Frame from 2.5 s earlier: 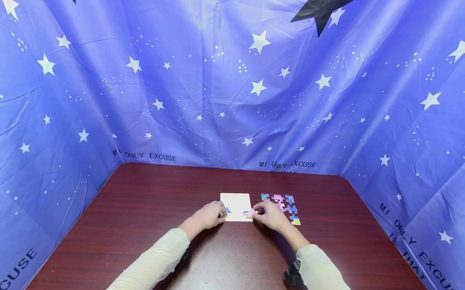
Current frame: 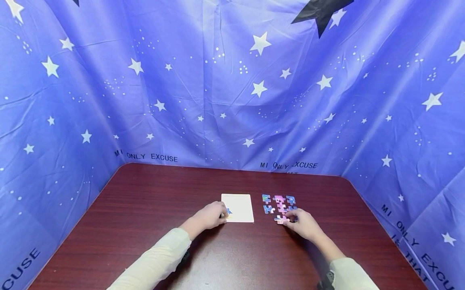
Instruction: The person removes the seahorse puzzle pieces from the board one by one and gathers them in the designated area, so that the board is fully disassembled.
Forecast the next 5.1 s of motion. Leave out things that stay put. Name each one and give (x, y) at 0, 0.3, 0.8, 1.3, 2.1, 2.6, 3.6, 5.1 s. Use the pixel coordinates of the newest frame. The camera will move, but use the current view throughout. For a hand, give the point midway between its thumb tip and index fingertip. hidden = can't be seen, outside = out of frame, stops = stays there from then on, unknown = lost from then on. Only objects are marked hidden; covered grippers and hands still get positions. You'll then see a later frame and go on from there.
right hand: (289, 221) (291, 221) (291, 222) (290, 222) (290, 219) (276, 215) (245, 216) (233, 216)

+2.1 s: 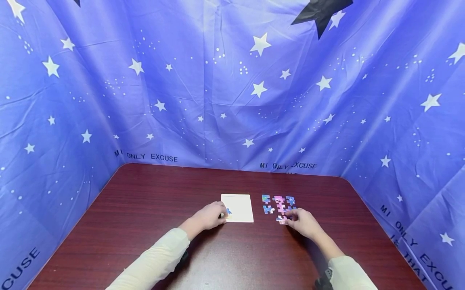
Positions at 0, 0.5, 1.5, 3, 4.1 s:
right hand: (289, 220) (276, 215) (245, 216) (233, 216) (234, 214)

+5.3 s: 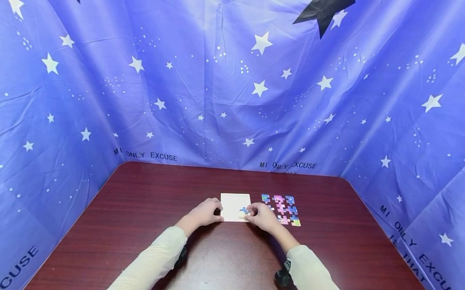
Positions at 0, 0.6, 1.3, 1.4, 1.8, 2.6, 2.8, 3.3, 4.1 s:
blue and yellow corner puzzle piece: (243, 213) (250, 213) (259, 215) (260, 215) (264, 215) (269, 218) stops
right hand: (249, 216) (255, 216) (265, 217) (266, 217) (269, 218) (275, 222) stops

